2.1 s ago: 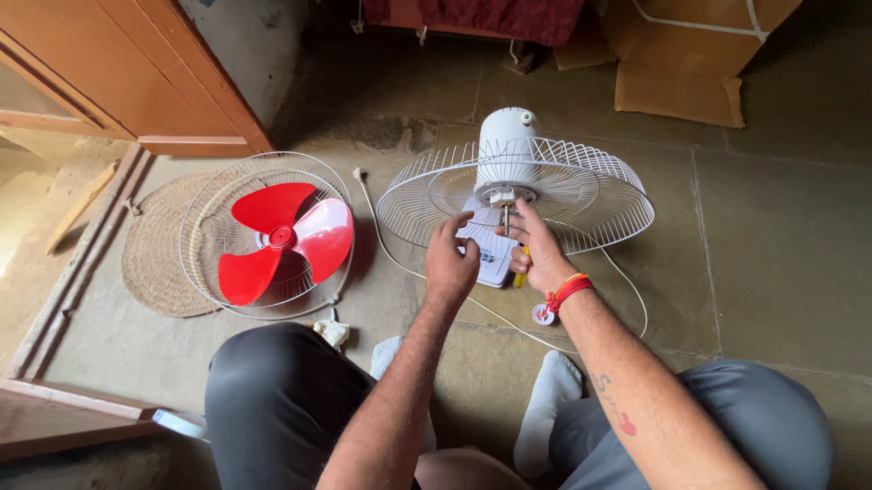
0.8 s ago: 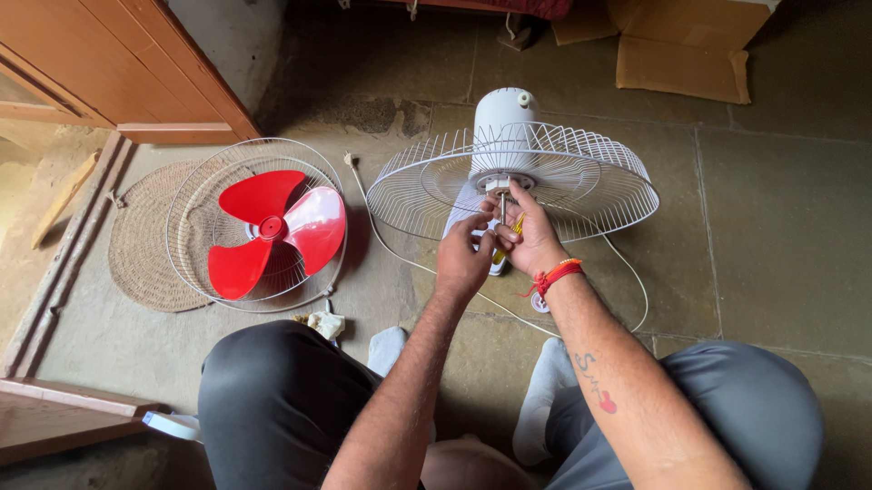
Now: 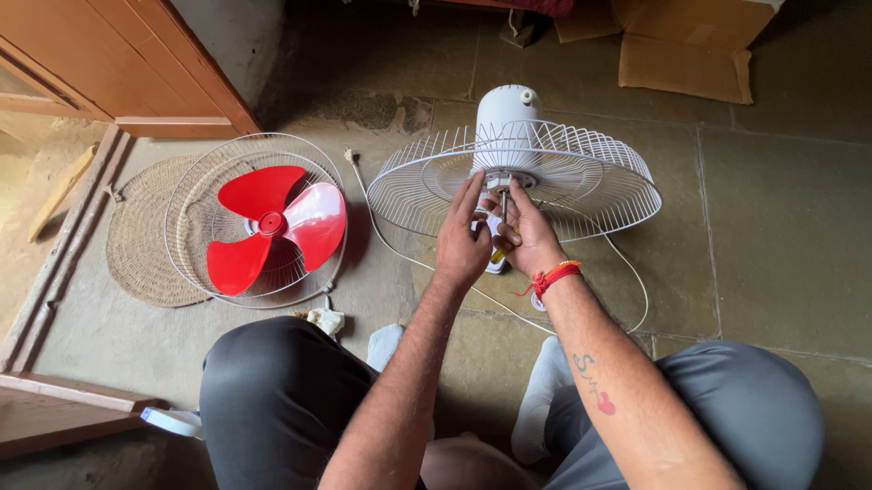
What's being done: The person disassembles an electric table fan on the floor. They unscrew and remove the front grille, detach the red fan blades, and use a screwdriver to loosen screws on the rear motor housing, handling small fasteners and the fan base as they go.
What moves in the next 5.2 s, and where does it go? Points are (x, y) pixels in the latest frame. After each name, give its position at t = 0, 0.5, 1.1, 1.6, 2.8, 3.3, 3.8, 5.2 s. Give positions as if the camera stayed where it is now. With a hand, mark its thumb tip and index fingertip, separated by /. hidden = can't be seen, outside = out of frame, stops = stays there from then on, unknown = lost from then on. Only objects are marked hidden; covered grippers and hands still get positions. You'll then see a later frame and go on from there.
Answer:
yellow-handled screwdriver: (500, 252) (500, 251) (527, 202) (513, 234) (512, 240) (503, 244) (517, 239) hidden
right hand: (516, 183)/(493, 199) (509, 186)/(495, 199) (493, 193)/(527, 199) (528, 179)/(502, 194) (536, 182)/(515, 189) (530, 180)/(512, 187) (511, 181)/(516, 186) (524, 181)/(532, 190)

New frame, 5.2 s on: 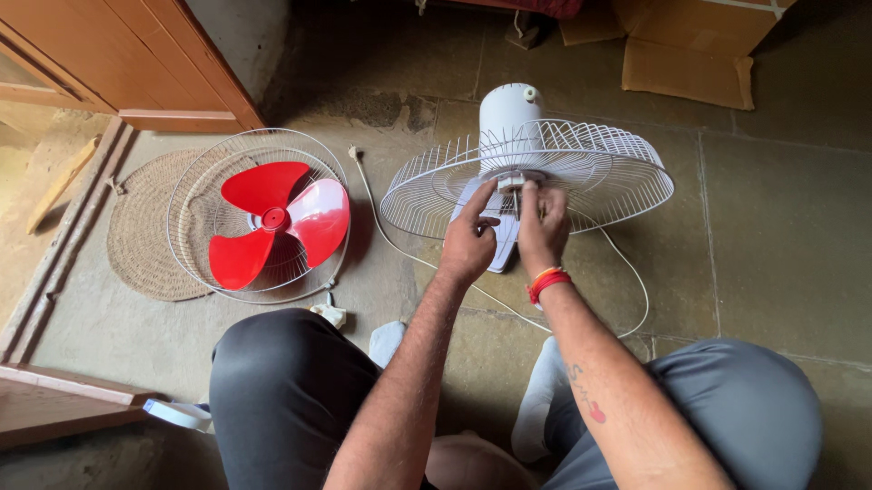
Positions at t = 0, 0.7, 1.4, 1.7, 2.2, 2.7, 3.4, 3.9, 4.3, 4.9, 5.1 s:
yellow-handled screwdriver: hidden (512, 246) (516, 250) (516, 250) (539, 203) (517, 246) stops
right hand: (529, 180)/(536, 190) (523, 179)/(513, 187) (530, 181)/(505, 194) (520, 181)/(511, 192) (504, 183)/(527, 188) (532, 182)/(503, 194) (531, 183)/(518, 188) (536, 186)/(507, 193) (527, 180)/(523, 188) (534, 182)/(515, 193) (539, 183)/(519, 193)

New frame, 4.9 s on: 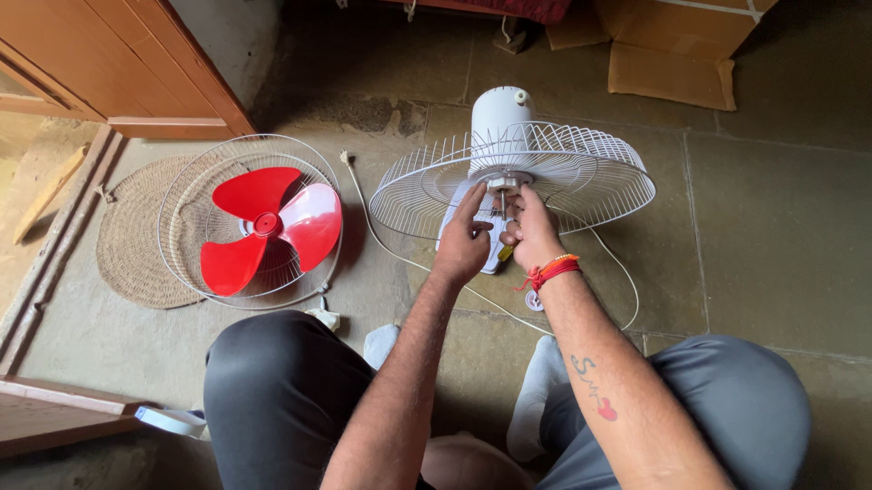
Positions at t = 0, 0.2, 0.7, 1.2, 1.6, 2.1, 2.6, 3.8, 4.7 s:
right hand: (524, 183)/(506, 194) (530, 183)/(510, 194) (546, 183)/(531, 182) (522, 185)/(501, 192) (514, 183)/(510, 187) (520, 180)/(500, 189) (520, 177)/(503, 189) (525, 181)/(505, 190) (530, 182)/(510, 189)

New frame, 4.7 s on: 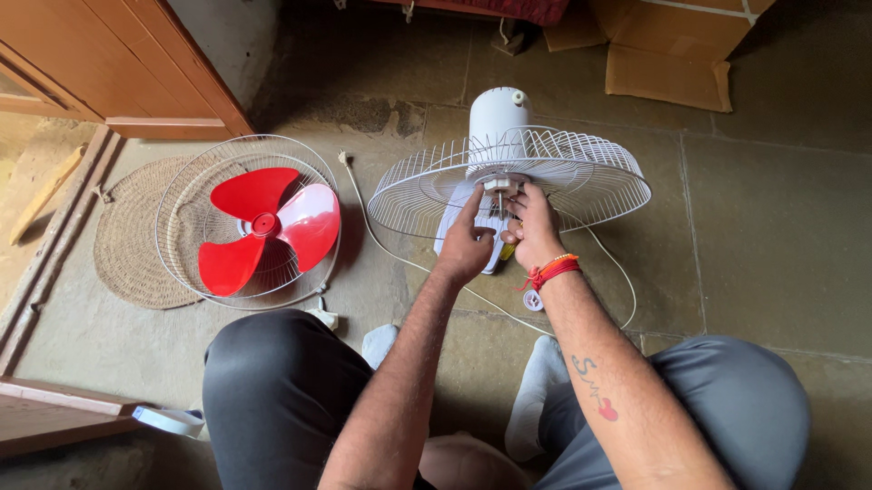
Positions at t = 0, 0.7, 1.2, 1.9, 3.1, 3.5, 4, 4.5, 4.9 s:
yellow-handled screwdriver: (511, 245) (512, 248) (514, 239) (518, 226) (518, 242) stops
left hand: (485, 237)/(478, 183) (491, 228)/(499, 175) (503, 221)/(496, 173) (498, 225)/(498, 175) (481, 226)/(474, 178) (482, 228)/(486, 178) stops
right hand: (528, 182)/(508, 189) (523, 180)/(514, 186) (528, 165)/(524, 172) (517, 178)/(510, 167) (524, 183)/(498, 195) (526, 177)/(514, 185) (538, 182)/(527, 182) (532, 181)/(505, 191) (528, 181)/(508, 189)

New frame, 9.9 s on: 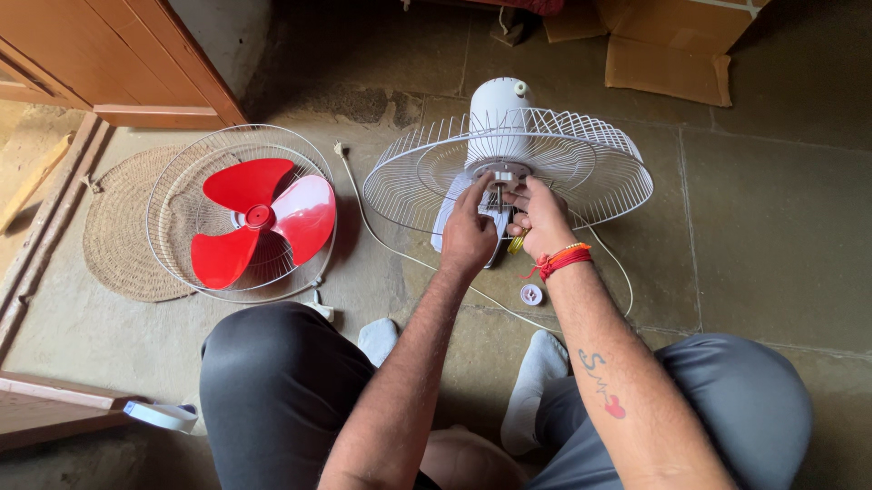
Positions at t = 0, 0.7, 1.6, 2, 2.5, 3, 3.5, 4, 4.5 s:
yellow-handled screwdriver: (519, 240) (514, 241) (519, 234) (521, 234) (541, 188) (548, 177) (557, 164) (542, 172) (544, 179)
right hand: (532, 178)/(514, 186) (527, 178)/(508, 184) (511, 178)/(510, 180) (513, 175)/(517, 176) (527, 167)/(531, 170) (527, 149)/(534, 147) (533, 131)/(534, 132) (536, 137)/(532, 116) (539, 138)/(539, 92)

